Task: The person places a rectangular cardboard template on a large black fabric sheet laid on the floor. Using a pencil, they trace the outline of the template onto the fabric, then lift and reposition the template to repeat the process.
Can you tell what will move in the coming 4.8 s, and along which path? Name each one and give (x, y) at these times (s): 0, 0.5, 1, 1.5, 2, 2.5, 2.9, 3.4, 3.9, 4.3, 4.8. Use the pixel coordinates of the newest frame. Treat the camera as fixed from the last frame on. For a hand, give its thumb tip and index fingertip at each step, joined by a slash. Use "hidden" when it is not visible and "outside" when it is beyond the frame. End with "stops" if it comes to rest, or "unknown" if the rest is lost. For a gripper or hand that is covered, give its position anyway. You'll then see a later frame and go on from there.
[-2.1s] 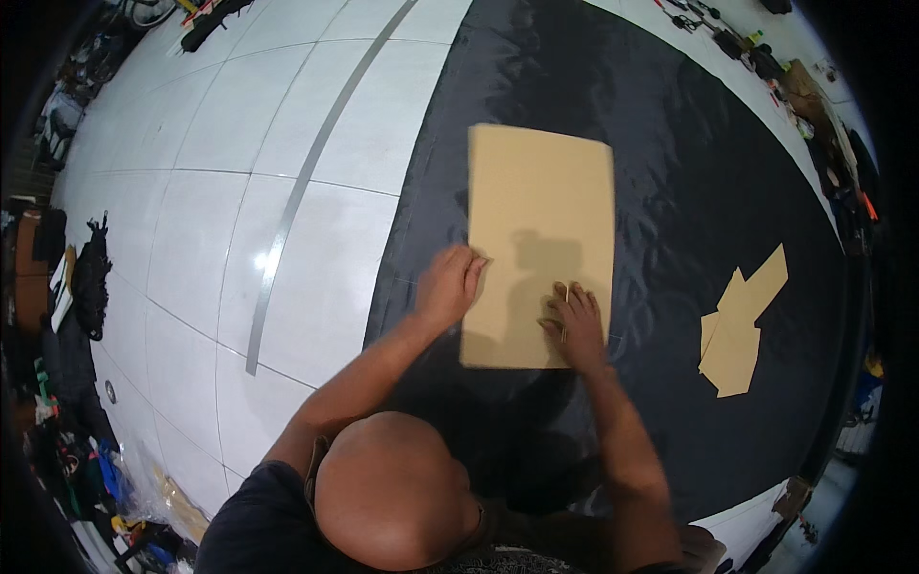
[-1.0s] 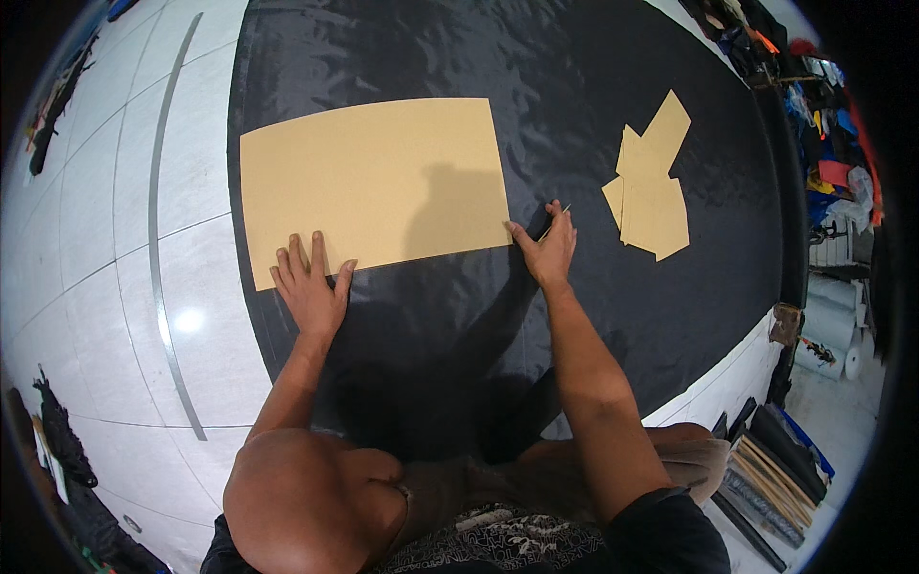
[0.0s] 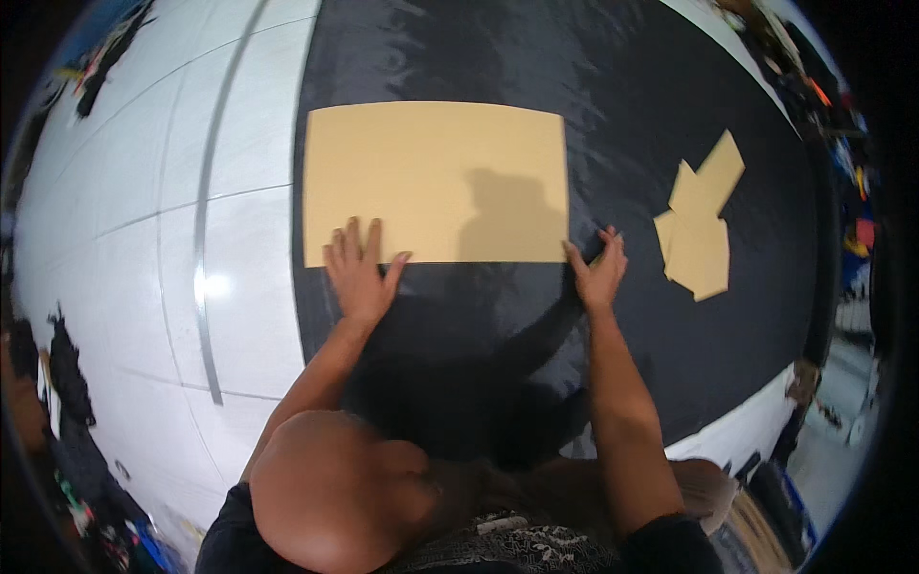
thin yellow pencil: (606, 247) (612, 253) (615, 250) (613, 256) (610, 250) (605, 248) (555, 168) (595, 227) stops
left hand: (403, 255)/(373, 222) (404, 256)/(375, 223) (407, 254)/(378, 223) (406, 257)/(376, 222) (390, 256)/(363, 214) (382, 258)/(354, 192) (396, 262)/(364, 191) (385, 251)/(356, 182) (379, 253)/(352, 183) (379, 253)/(353, 183) (388, 255)/(357, 184)
right hand: (568, 247)/(603, 232) (575, 246)/(613, 232) (578, 244)/(617, 228) (579, 249)/(613, 231) (566, 247)/(608, 232) (568, 249)/(611, 231) (543, 160)/(550, 147) (558, 231)/(583, 213) (554, 233)/(580, 214) (555, 233)/(582, 214) (562, 234)/(587, 215)

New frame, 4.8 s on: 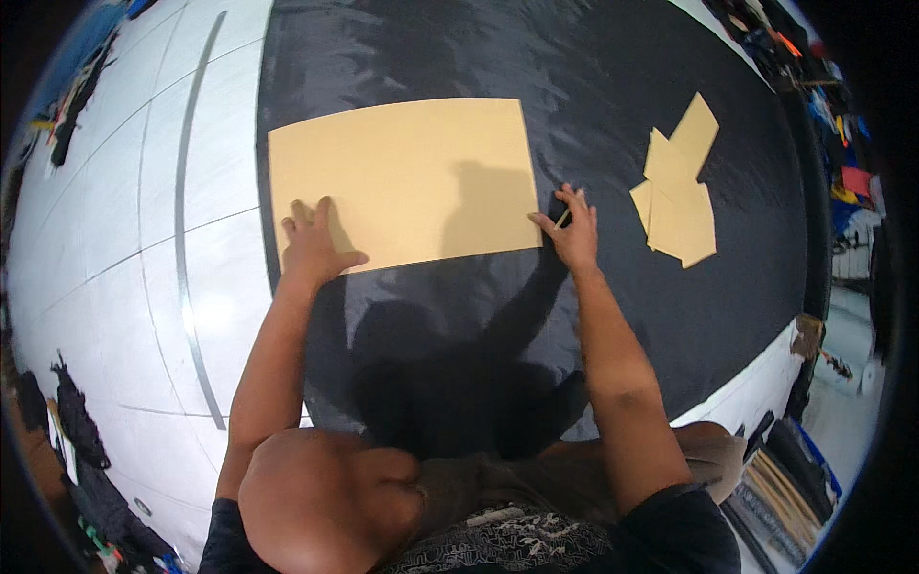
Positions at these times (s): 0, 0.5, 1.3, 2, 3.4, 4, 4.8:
thin yellow pencil: (569, 208) (581, 207) (344, 96) (297, 117) (471, 103) (542, 107) (540, 132)
left hand: (361, 263)/(322, 198) (377, 258)/(338, 194) (379, 264)/(345, 202) (376, 269)/(344, 206) (368, 273)/(331, 211) (362, 276)/(324, 211) (361, 273)/(323, 208)
right hand: (534, 219)/(559, 196) (549, 215)/(574, 187) (323, 97)/(324, 99) (284, 124)/(287, 121) (457, 102)/(464, 106) (528, 103)/(528, 108) (533, 123)/(535, 126)

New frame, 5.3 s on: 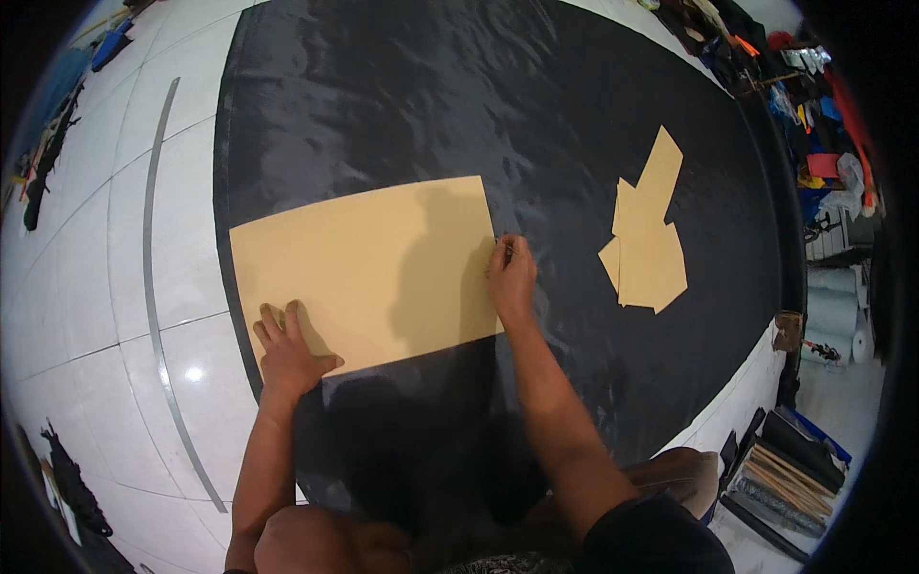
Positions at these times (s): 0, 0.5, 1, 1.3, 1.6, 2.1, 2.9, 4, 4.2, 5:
large rectangular tan cardboard template: (366, 278) (366, 278) (366, 278) (366, 278) (366, 278) (284, 180) (298, 218) (356, 151) (352, 150) (356, 143)
thin yellow pencil: (507, 243) (515, 295) (516, 321) (519, 330) (535, 327) (605, 227) (526, 253) (492, 152) (489, 149) (535, 157)
left hand: (335, 367)/(289, 303) (330, 362)/(288, 300) (328, 360)/(288, 297) (328, 359)/(287, 296) (330, 358)/(287, 294) (319, 253)/(272, 235) (329, 245)/(305, 182) (302, 225)/(277, 211) stops
right hand: (500, 243)/(502, 242) (508, 296)/(510, 292) (511, 321)/(513, 319) (515, 331)/(518, 329) (532, 325)/(532, 324) (599, 227)/(599, 219) (523, 261)/(524, 249) (471, 162)/(477, 140) (468, 159)/(476, 134) (510, 159)/(523, 140)

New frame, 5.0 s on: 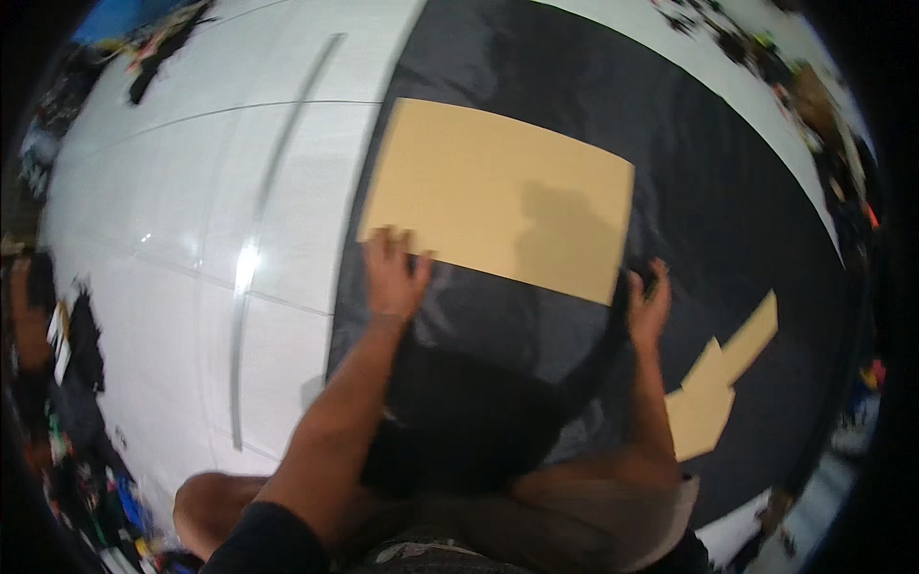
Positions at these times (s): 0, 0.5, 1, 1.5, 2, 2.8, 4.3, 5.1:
thin yellow pencil: (653, 286) (633, 285) (633, 285) (631, 288) (642, 289) hidden (439, 91) (413, 91)
left hand: (426, 256)/(405, 231) (409, 253)/(389, 231) (406, 253)/(386, 231) (411, 257)/(390, 234) (427, 255)/(403, 233) (431, 255)/(407, 232) (427, 251)/(414, 192) (424, 250)/(417, 192)
right hand: (632, 276)/(652, 263) (603, 280)/(633, 267) (601, 281)/(632, 266) (605, 282)/(633, 266) (616, 285)/(641, 268) unknown

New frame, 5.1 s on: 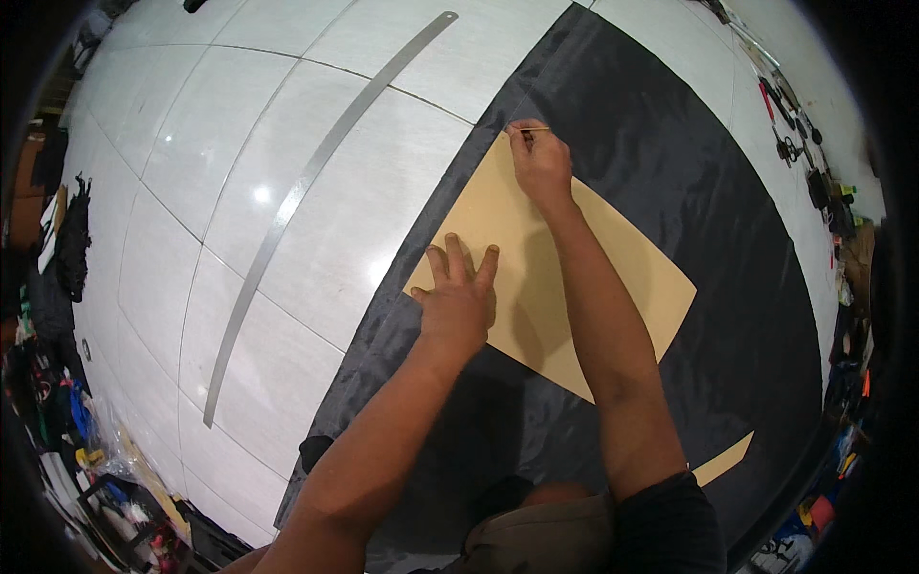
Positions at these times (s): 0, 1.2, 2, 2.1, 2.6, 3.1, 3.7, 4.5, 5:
thin yellow pencil: (528, 129) (676, 262) (676, 259) (676, 258) (702, 290) (701, 292) (698, 289) (696, 292) (662, 340)
left hand: (475, 313)/(491, 248) (450, 317)/(469, 239) (444, 316)/(470, 237) (445, 317)/(470, 237) (444, 318)/(469, 236) (443, 317)/(467, 237) (615, 349)/(644, 295) (615, 372)/(654, 318) (618, 370)/(657, 315)
right hand: (514, 130)/(516, 131) (666, 257)/(664, 254) (666, 255)/(663, 250) (666, 254)/(662, 249) (691, 280)/(689, 279) (694, 284)/(689, 283) (691, 283)/(687, 280) (692, 289)/(692, 283) (657, 351)/(661, 340)

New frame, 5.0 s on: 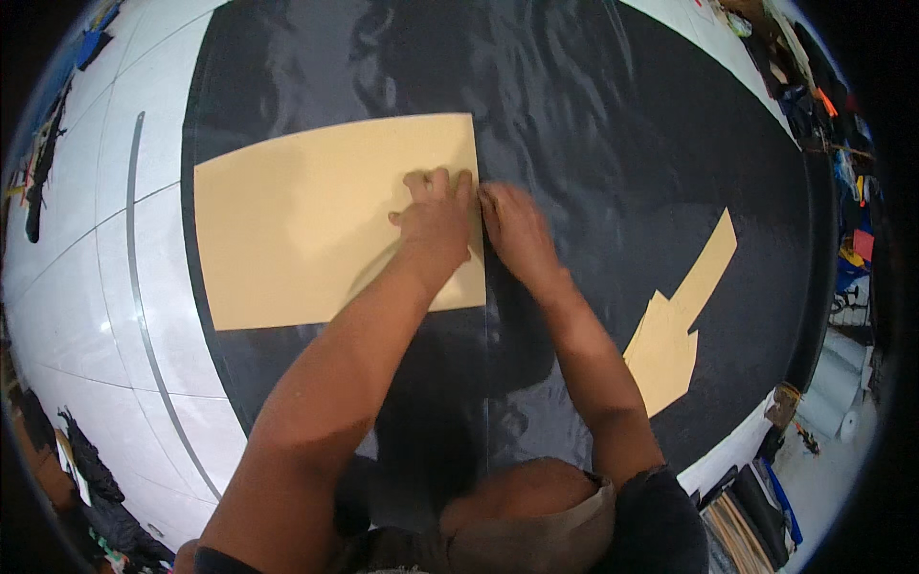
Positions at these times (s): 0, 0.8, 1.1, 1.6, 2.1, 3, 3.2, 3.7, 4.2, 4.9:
large rectangular tan cardboard template: (339, 221) (339, 221) (339, 221) (339, 221) (339, 221) (331, 70) stops
thin yellow pencil: (485, 192) (492, 295) (491, 277) (476, 119) (507, 122) (521, 138) (515, 123) (510, 104) (521, 108) (532, 109)
left hand: (463, 255)/(463, 172) (463, 254)/(463, 170) (462, 256)/(462, 170) (462, 259)/(463, 173) (437, 281)/(425, 231) (363, 129)/(348, 104) (366, 127)/(348, 104) (367, 128)/(349, 104) (274, 142)/(247, 132) (279, 142)/(252, 133)
right hand: (488, 207)/(484, 192) (493, 300)/(494, 291) (493, 281)/(492, 270) (476, 123)/(476, 121) (510, 121)/(505, 115) (510, 123)/(507, 120) (489, 113)/(501, 106) (473, 110)/(502, 87) (484, 111)/(512, 91) (494, 112)/(520, 92)

